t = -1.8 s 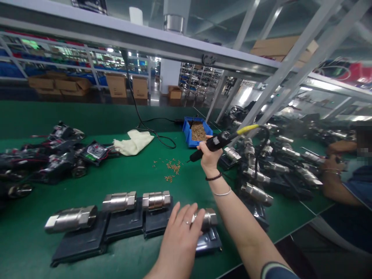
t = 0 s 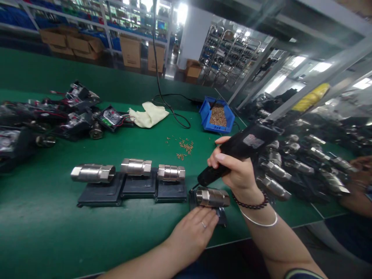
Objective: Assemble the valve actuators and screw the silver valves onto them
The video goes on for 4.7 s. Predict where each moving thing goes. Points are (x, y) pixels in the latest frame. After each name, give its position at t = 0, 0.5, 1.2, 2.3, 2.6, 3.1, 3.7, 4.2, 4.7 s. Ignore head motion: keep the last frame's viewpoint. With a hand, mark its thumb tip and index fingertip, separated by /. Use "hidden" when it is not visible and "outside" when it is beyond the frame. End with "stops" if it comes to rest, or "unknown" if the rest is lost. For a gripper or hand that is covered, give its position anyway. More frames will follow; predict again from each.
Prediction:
black electric screwdriver with yellow cable sleeve: (238, 150) (219, 147) (214, 122) (364, 183) outside outside (287, 167) (265, 161) (215, 132)
silver valve on black actuator: (210, 205) (211, 206) (210, 204) (215, 209) (215, 209) (219, 203) (207, 199) (208, 200) (210, 202)
left hand: (213, 228)/(219, 218) (212, 227)/(219, 218) (214, 227)/(218, 217) (198, 193)/(204, 188) (200, 193)/(204, 199) (216, 224)/(215, 210) (204, 218)/(213, 215) (201, 219)/(213, 216) (208, 226)/(214, 218)
right hand: (214, 157)/(217, 143) (201, 153)/(200, 143) (205, 118)/(209, 112) outside/(371, 156) outside (368, 169)/outside (265, 164)/(268, 155) (246, 165)/(242, 147) (204, 128)/(208, 124)

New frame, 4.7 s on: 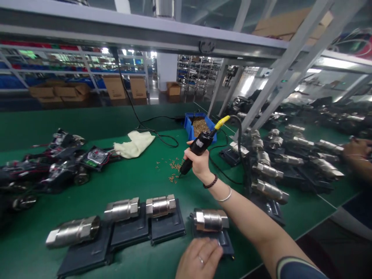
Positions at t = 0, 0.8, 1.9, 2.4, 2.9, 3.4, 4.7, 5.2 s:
black electric screwdriver with yellow cable sleeve: (196, 151) (345, 237) (248, 224) (248, 222) (258, 225) hidden (299, 210) (303, 236)
silver valve on black actuator: (212, 229) (213, 236) (202, 225) (204, 230) (219, 207) (231, 189) (231, 198) (231, 198)
left hand: (214, 263)/(221, 249) (205, 244)/(205, 236) (191, 245)/(202, 212) (204, 245)/(214, 217) unknown

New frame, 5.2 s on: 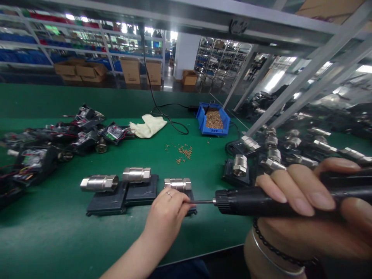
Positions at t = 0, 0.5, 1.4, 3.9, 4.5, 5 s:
black electric screwdriver with yellow cable sleeve: (296, 198) (293, 208) (240, 183) hidden (173, 142) (174, 141)
left hand: (191, 196)/(189, 204) (191, 202)/(186, 211) (185, 176)/(185, 174) (186, 221)/(188, 214) (185, 220)/(192, 209) (183, 220)/(191, 209)
right hand: (365, 212)/(347, 171) (363, 234)/(341, 183) (208, 193)/(213, 182) unknown

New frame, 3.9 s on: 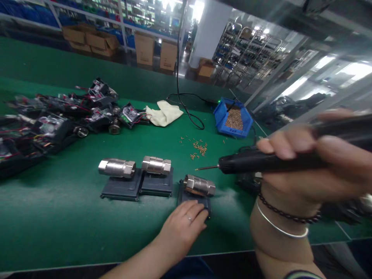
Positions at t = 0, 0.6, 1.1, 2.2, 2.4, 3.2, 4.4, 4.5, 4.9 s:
black electric screwdriver with yellow cable sleeve: hidden (210, 137) (208, 135) outside outside (285, 165) (244, 144) (273, 150) outside
silver valve on black actuator: (198, 193) (197, 196) (197, 195) (206, 195) (206, 195) (197, 191) (201, 190) (203, 190) (207, 194)
left hand: (204, 221)/(206, 214) (200, 218)/(207, 208) (200, 219)/(207, 208) (209, 199)/(206, 189) (218, 203)/(217, 202) (199, 210)/(202, 203) (201, 209)/(207, 203) (202, 210)/(208, 206) (215, 213)/(209, 197)

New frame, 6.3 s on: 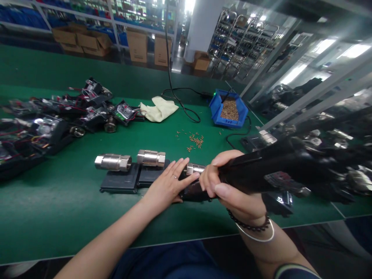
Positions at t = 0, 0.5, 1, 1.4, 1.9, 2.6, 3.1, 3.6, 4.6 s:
black electric screwdriver with yellow cable sleeve: (247, 174) (229, 163) (287, 182) (357, 227) outside (295, 152) (232, 139) (296, 171) (286, 180)
silver valve on black actuator: (194, 177) (197, 178) (200, 179) (203, 180) (203, 180) (238, 185) (244, 176) stops
right hand: (215, 187)/(216, 166) (188, 186)/(194, 174) (260, 216)/(255, 182) outside/(365, 256) unknown

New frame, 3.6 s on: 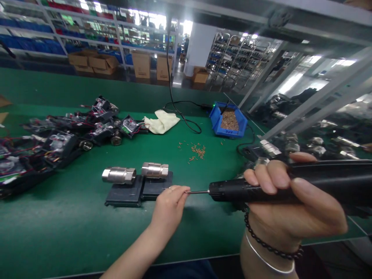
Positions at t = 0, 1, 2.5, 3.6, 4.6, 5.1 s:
black electric screwdriver with yellow cable sleeve: (291, 184) (279, 193) (278, 187) (240, 167) hidden hidden
silver valve on black actuator: (156, 179) (156, 179) (158, 180) (184, 188) stops
left hand: (185, 189)/(191, 189) (181, 199)/(187, 197) (154, 177)/(152, 161) (183, 188)/(174, 175) (188, 207)/(186, 188) (192, 222)/(187, 188)
right hand: (292, 180)/(300, 160) (302, 200)/(301, 167) (260, 188)/(264, 164) (208, 176)/(213, 168) unknown

